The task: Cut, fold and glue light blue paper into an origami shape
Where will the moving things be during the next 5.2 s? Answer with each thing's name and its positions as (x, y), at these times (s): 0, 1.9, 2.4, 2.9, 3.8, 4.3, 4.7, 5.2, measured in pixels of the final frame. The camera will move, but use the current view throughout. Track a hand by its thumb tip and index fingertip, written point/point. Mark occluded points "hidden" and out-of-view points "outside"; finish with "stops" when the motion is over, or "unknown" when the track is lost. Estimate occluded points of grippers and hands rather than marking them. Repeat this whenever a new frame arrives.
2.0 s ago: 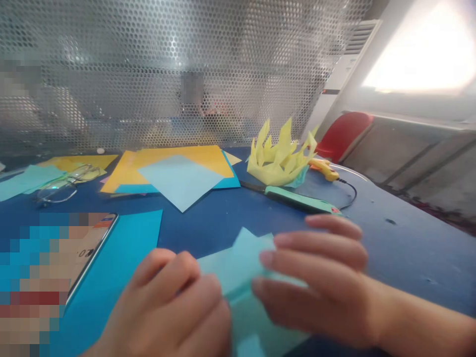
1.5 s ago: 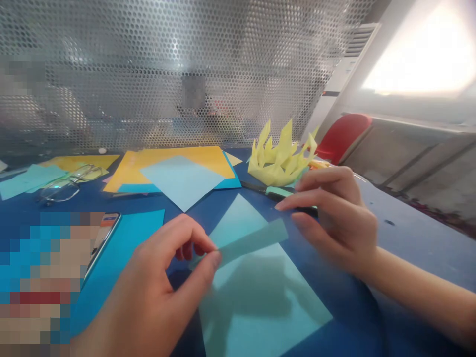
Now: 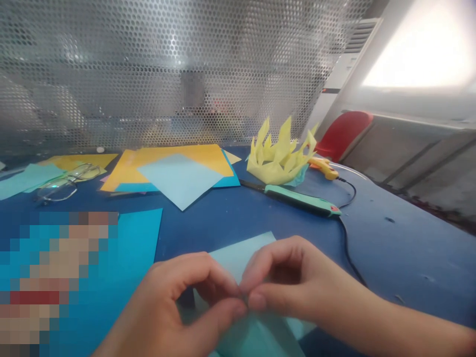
light blue folded paper: (253, 325) (240, 300) (242, 297) (245, 297) (243, 306) (238, 309) (246, 315) (251, 313)
right hand: (242, 318)/(246, 294) (239, 294)/(240, 295) (243, 293)/(238, 293) (243, 296)/(238, 298) (253, 292)/(243, 300) (247, 297)/(235, 302) (243, 304)/(244, 314) (253, 298)/(244, 306)

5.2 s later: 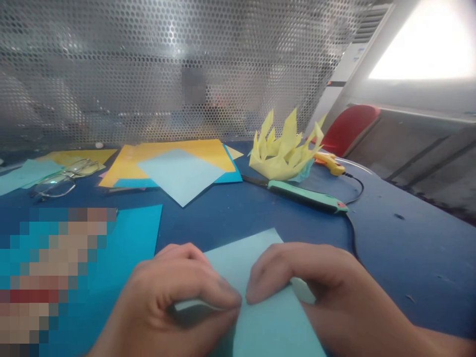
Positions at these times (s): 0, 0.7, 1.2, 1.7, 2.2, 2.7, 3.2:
light blue folded paper: (257, 319) (224, 253) (221, 254) (213, 249) (216, 259) (211, 263) (212, 263)
light blue paper strip: hidden hidden hidden (251, 252) (255, 257) (257, 256) (260, 254)
left hand: (243, 301)/(248, 325) (217, 284)/(235, 265) (222, 287)/(237, 260) (227, 283)/(242, 258) (210, 291)/(243, 272) (228, 338)/(244, 280) (218, 338)/(257, 288)
right hand: (258, 301)/(249, 312) (250, 243)/(242, 208) (255, 241)/(246, 247) (258, 251)/(245, 254) (265, 251)/(253, 257) (259, 257)/(252, 257) (262, 256)/(255, 257)

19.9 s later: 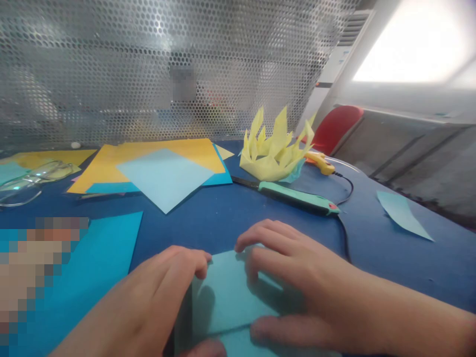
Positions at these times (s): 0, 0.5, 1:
light blue folded paper: (234, 293) (235, 279) (233, 274)
right hand: (251, 336)/(260, 296) (265, 276)/(244, 279) (279, 298)/(240, 290)

